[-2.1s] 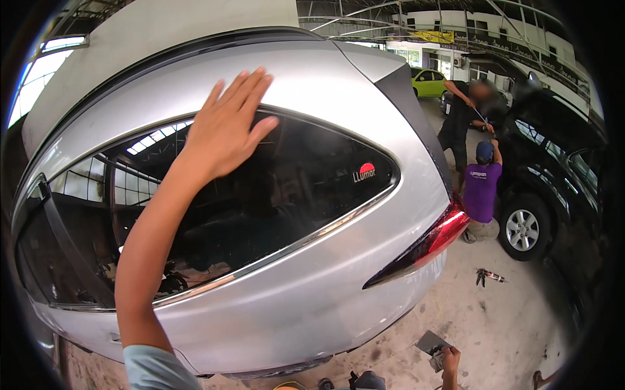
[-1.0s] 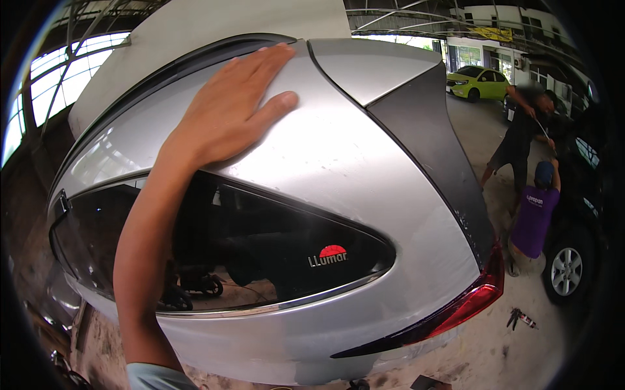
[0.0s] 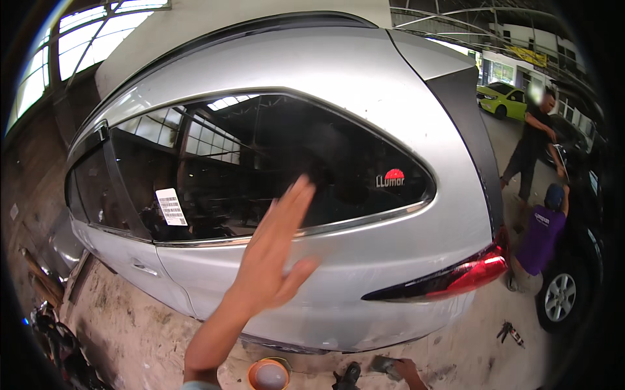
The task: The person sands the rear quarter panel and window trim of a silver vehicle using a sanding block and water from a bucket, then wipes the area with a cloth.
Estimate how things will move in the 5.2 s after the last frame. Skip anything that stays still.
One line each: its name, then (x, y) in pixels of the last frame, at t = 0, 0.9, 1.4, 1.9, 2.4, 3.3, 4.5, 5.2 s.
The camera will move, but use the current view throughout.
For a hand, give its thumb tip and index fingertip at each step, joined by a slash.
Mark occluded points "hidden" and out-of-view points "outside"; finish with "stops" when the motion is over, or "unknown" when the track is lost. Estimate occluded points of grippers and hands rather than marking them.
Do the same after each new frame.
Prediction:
dark gray sanding block: (384, 365) (243, 387) (257, 384) (268, 381) (267, 372) (273, 362) (434, 120) (325, 63)
white cloth: (394, 374) (275, 383) (283, 375) (281, 380) (265, 379) (225, 374) (361, 26) (169, 108)
left hand: (311, 258)/(298, 200) (246, 389)/(244, 389) (288, 381)/(283, 376) (267, 380)/(268, 381) (275, 376)/(279, 375) (212, 373)/(219, 368) (385, 50)/(383, 34) (159, 113)/(154, 102)
right hand: (388, 364)/(389, 362) (266, 378)/(272, 380) (282, 373)/(283, 369) (276, 376)/(280, 372) (272, 374)/(269, 369) (275, 367)/(270, 357) (394, 154)/(415, 108) (306, 97)/(313, 55)

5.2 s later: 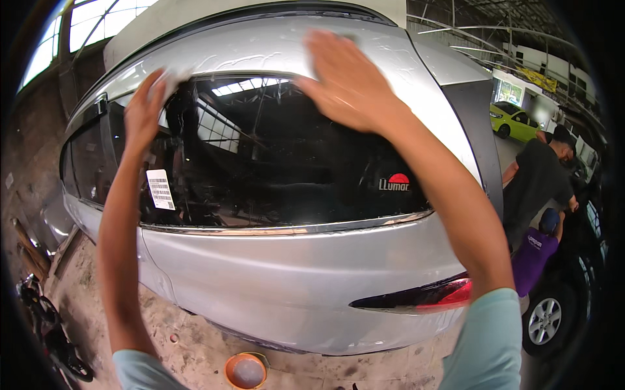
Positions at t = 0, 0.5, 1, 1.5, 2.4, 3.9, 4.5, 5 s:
dark gray sanding block: (338, 53) (389, 89) (313, 53) (379, 75) (327, 26) (418, 99) (338, 31) (378, 66)
white cloth: (168, 82) (147, 170) (147, 168) (149, 166) (150, 166) (143, 168) (149, 168) (153, 167)
left hand: (157, 86)/(154, 75) (140, 161)/(143, 155) (156, 162)/(152, 150) (163, 163)/(154, 149) (160, 163)/(153, 150) (147, 162)/(140, 148) (158, 163)/(150, 150) (160, 165)/(152, 151)
right hand: (313, 85)/(326, 43) (357, 121)/(369, 73) (290, 99)/(288, 52) (358, 108)/(358, 60) (310, 48)/(323, 15) (387, 119)/(406, 79) (330, 61)/(330, 22) (354, 77)/(343, 37)

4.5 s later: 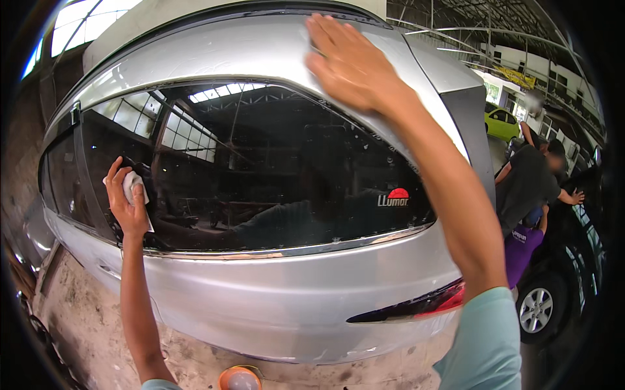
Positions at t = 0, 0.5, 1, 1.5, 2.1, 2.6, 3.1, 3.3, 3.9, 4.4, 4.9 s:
dark gray sanding block: (329, 37) (373, 75) (390, 65) (351, 42) (359, 76) (284, 28) (315, 72) (265, 39) (271, 53) (293, 51) (369, 66)
right hand: (321, 69)/(320, 27) (347, 88)/(336, 44) (385, 94)/(370, 51) (352, 70)/(336, 29) (361, 115)/(347, 66) (280, 56)/(266, 21) (319, 119)/(300, 69) (258, 83)/(242, 36) (275, 94)/(260, 48) (290, 96)/(283, 51) (360, 99)/(348, 49)

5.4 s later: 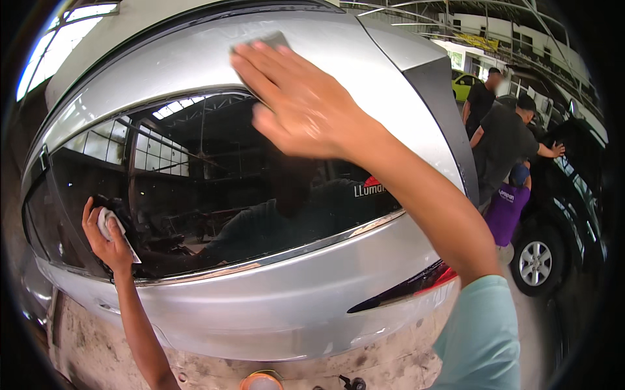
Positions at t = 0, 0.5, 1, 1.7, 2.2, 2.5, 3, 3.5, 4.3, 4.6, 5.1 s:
dark gray sanding block: (264, 55) (366, 107) (436, 214) (426, 220) (430, 173) (430, 179) (368, 115) (333, 61) (358, 59) (361, 48) (370, 77)
white cloth: (107, 224) (103, 223) (92, 225) (99, 238) (121, 237) (117, 239) (126, 237) (125, 240) (127, 243) (131, 240) (126, 243)
left hand: (108, 217)/(100, 207) (102, 216)/(94, 205) (92, 220)/(82, 208) (101, 230)/(87, 226) (125, 229)/(108, 227) (121, 232)/(105, 232) (129, 231)/(113, 227) (127, 235)/(111, 230) (127, 238)/(111, 230) (134, 237)/(118, 230) (127, 239)/(113, 232)
right hand: (260, 115)/(250, 60) (361, 169)/(353, 112) (416, 247)/(422, 204) (408, 251)/(417, 212) (410, 217)/(418, 167) (407, 215)/(408, 162) (357, 171)/(351, 114) (329, 89)/(324, 44) (341, 94)/(347, 47) (337, 70)/(346, 30) (351, 119)/(355, 66)

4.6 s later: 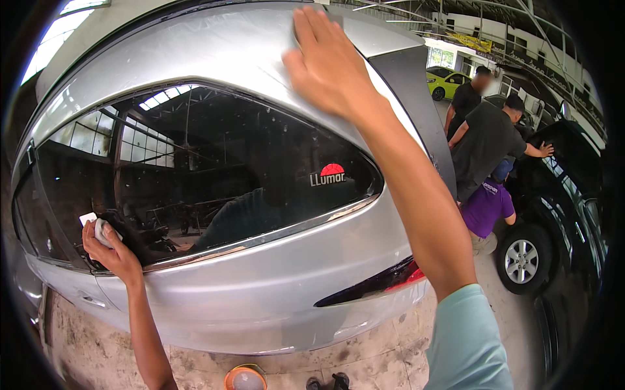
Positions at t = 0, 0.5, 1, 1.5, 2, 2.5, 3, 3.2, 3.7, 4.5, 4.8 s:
dark gray sanding block: (318, 31) (322, 59) (279, 14) (246, 53) (186, 26) (282, 14) (349, 83) (390, 145) (381, 118) (362, 120) (293, 346)
white cloth: (103, 232) (98, 235) (106, 234) (101, 235) (107, 232) (100, 236) (102, 235) (97, 235) (95, 234) (107, 281) (221, 371)
left hand: (105, 228)/(91, 222) (99, 231)/(86, 225) (108, 227)/(96, 220) (107, 229)/(93, 223) (112, 227)/(98, 218) (102, 231)/(89, 224) (103, 230)/(91, 224) (98, 230)/(85, 225) (97, 229)/(83, 225) (93, 267)/(96, 262) (204, 364)/(209, 352)
right hand: (292, 54)/(305, 15) (302, 103)/(308, 49) (267, 44)/(268, 8) (242, 105)/(232, 51) (165, 60)/(178, 23) (275, 39)/(277, 3) (337, 129)/(336, 72) (373, 192)/(377, 135) (371, 188)/(377, 127) (345, 178)/(350, 122) (301, 340)/(288, 340)

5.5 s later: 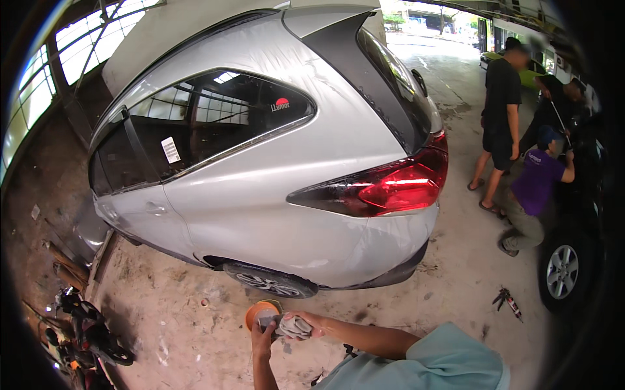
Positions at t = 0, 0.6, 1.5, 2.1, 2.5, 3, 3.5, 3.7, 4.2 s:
dark gray sanding block: (269, 323) (275, 343) (349, 128) (339, 104) (332, 95) (329, 91) (327, 88) (279, 53) (286, 52)
white cloth: (295, 327) (363, 315) (295, 40) (367, 42) (404, 93) (401, 97) (405, 97) (400, 99) (405, 98)
left hand: (273, 324)/(267, 319) (273, 343)/(275, 336) (378, 135)/(354, 116) (360, 108)/(334, 89) (355, 100)/(328, 81) unknown
right hand: (285, 317)/(282, 325) (368, 299)/(361, 310) (295, 53)/(292, 49) (358, 38)/(355, 43) (410, 84)/(398, 88) (400, 93)/(393, 94) stops

